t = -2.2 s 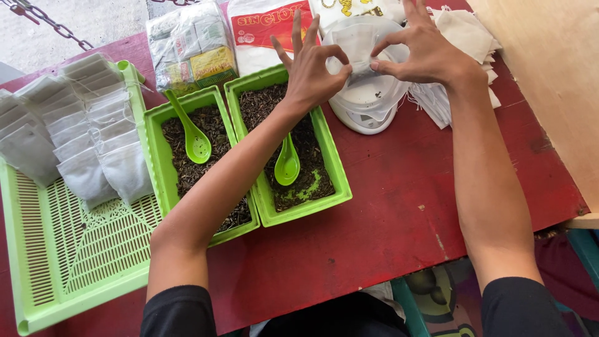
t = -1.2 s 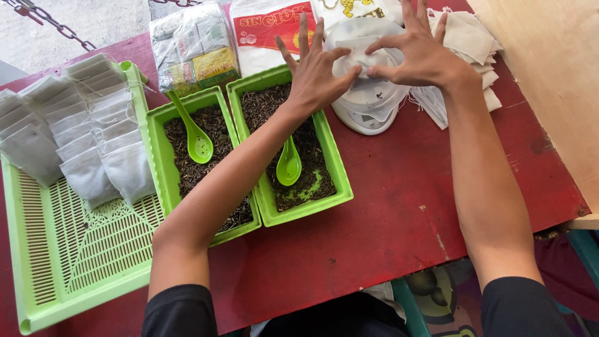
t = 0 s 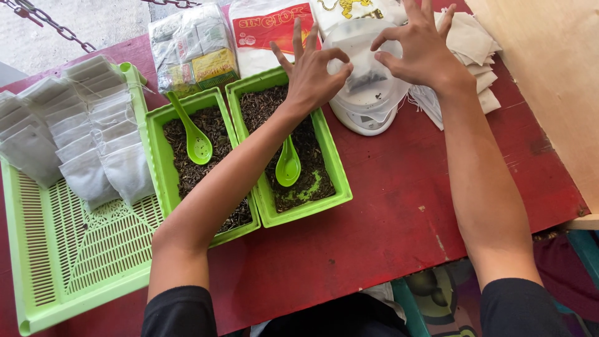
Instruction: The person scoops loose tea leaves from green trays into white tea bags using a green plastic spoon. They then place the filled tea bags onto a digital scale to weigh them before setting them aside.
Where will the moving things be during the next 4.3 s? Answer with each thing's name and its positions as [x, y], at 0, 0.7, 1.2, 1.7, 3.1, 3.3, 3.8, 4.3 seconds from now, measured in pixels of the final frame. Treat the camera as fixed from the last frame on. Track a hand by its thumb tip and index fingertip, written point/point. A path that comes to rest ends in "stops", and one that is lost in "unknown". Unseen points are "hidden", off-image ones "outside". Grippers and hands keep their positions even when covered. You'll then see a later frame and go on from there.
left hand: [352, 69]/[353, 66] [358, 73]/[348, 73] [348, 43]/[348, 33] [344, 42]/[339, 28] stops
right hand: [375, 57]/[373, 51] [371, 84]/[374, 72] [391, 22]/[389, 10] [421, 80]/[402, 53] [390, 114]/[395, 78] [390, 113]/[393, 74] [383, 127]/[409, 42] [379, 127]/[410, 37]

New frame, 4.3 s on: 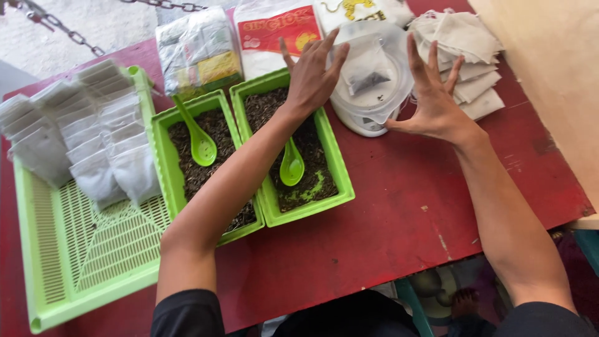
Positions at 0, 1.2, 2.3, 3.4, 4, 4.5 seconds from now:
white tea bag: [364, 67] [366, 66] [372, 61] [379, 75] [370, 83] [378, 61]
left hand: [348, 47]/[340, 27] [353, 47]/[354, 48] [357, 63]/[355, 61] [366, 77]/[360, 63] [361, 82]/[366, 69] [360, 79]/[351, 80]
right hand: [381, 128]/[411, 39] [395, 88]/[384, 80] [399, 80]/[388, 76] [397, 74]/[400, 70] stops

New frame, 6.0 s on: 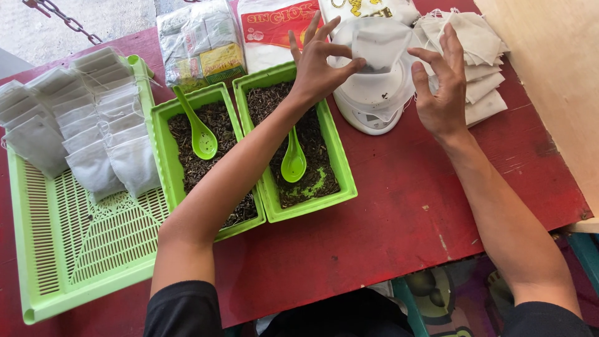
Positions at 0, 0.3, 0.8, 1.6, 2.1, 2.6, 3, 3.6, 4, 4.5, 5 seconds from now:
white tea bag: [379, 47] [378, 49] [378, 56] [372, 30] [329, 69] [276, 101] [255, 100] [247, 92] [242, 87] [235, 87] [232, 89]
green plastic spoon: [293, 158] [293, 158] [293, 158] [293, 158] [293, 158] [293, 158] [293, 158] [299, 150] [294, 124] [284, 82] [275, 88]
left hand: [367, 64]/[357, 60] [366, 65]/[358, 63] [364, 71]/[359, 65] [363, 49]/[350, 49] [324, 100]/[310, 96] [260, 102]/[261, 93] [248, 95]/[247, 84] [238, 88]/[235, 82] [230, 84]/[229, 75] [224, 82]/[220, 72] [218, 81]/[219, 68]
right hand: [416, 64]/[409, 51] [414, 67]/[404, 56] [404, 74]/[401, 69] [414, 68]/[415, 55] [330, 85]/[334, 59] [284, 96]/[289, 92] [283, 113]/[294, 108] [293, 148]/[283, 114] [292, 112]/[290, 104] [297, 73]/[293, 68] [282, 88]/[283, 79]

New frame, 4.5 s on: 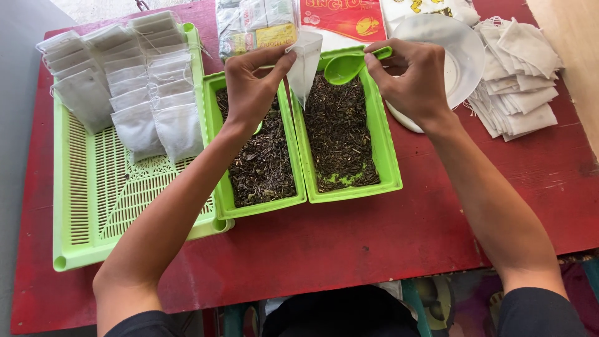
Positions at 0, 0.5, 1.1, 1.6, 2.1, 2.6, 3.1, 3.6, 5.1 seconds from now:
white tea bag: [303, 64] [301, 65] [301, 67] [316, 70] [330, 102] [331, 99] [333, 90] [321, 75] [328, 81]
green plastic spoon: [352, 65] [339, 70] [339, 75] [383, 35] [385, 54] [362, 61] [356, 58] [375, 91] [384, 66]
left hand: [295, 56]/[291, 46] [290, 54]/[292, 42] [291, 55]/[293, 42] [305, 64]/[307, 49] [333, 89]/[329, 79] [333, 90]/[329, 78] [329, 85]/[325, 74] [312, 71]/[308, 60] [317, 75]/[316, 67]
right hand: [367, 58]/[363, 52] [348, 71]/[349, 63] [346, 72]/[351, 71] [407, 16]/[410, 17] [406, 25]/[414, 31] [366, 74]/[378, 57] [361, 79]/[365, 60] [370, 92]/[379, 69] [400, 48]/[399, 39]

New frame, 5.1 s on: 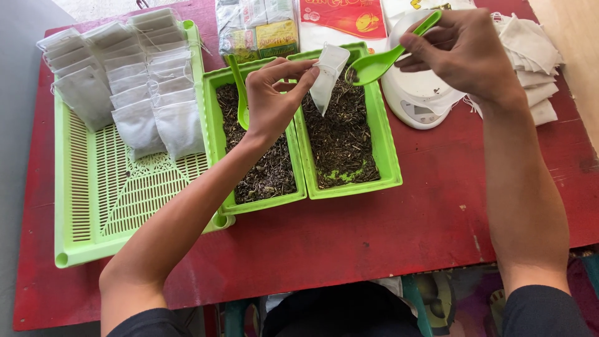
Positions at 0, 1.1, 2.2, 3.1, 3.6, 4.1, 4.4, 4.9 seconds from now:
white tea bag: [328, 77] [318, 69] [272, 64] [273, 81] [221, 82] [135, 126] [123, 145] [127, 141]
green plastic spoon: [384, 61] [381, 53] [314, 137] stops
left hand: [317, 70]/[316, 62] [304, 60]/[303, 50] [260, 101]/[270, 86] [267, 102]/[277, 92] [216, 101]/[218, 105] [128, 142]/[126, 134] [119, 157]/[120, 153] [125, 155]/[96, 152]
right hand: [400, 43]/[398, 34] [396, 36]/[398, 26] [283, 74]/[291, 72] [283, 95]/[280, 83] [232, 84]/[238, 79] [151, 115]/[153, 107] [137, 133]/[131, 129] [142, 122]/[128, 112]

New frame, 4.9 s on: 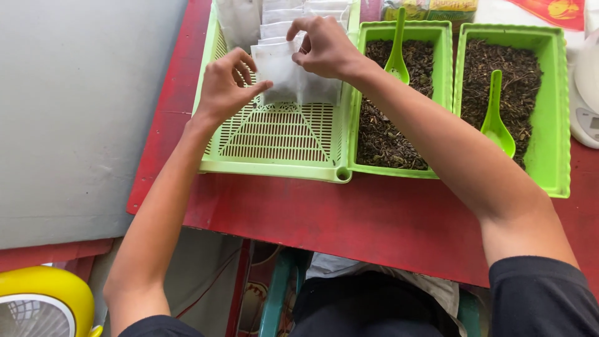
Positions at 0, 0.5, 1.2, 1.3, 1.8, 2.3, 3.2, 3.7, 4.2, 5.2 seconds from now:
white tea bag: [278, 73] [279, 75] [277, 75] [278, 75] [280, 71] [279, 69] [275, 68] [281, 71] [282, 70] [327, 66]
left hand: [274, 85]/[252, 75] [280, 93]/[271, 77] [283, 97]/[280, 78] [283, 98]/[277, 75] [282, 89]/[280, 84] [280, 91]/[284, 82] [282, 90]/[281, 78] [289, 91]/[287, 65] [289, 90]/[287, 67] [520, 59]/[528, 67]
right hand: [295, 58]/[287, 44] [296, 47]/[295, 39] [289, 76]/[287, 74] [289, 76]/[286, 72] [307, 83]/[309, 77] [292, 94]/[284, 86] [304, 99]/[296, 88] [320, 93]/[311, 79] [319, 95]/[312, 85] [515, 80]/[517, 75]

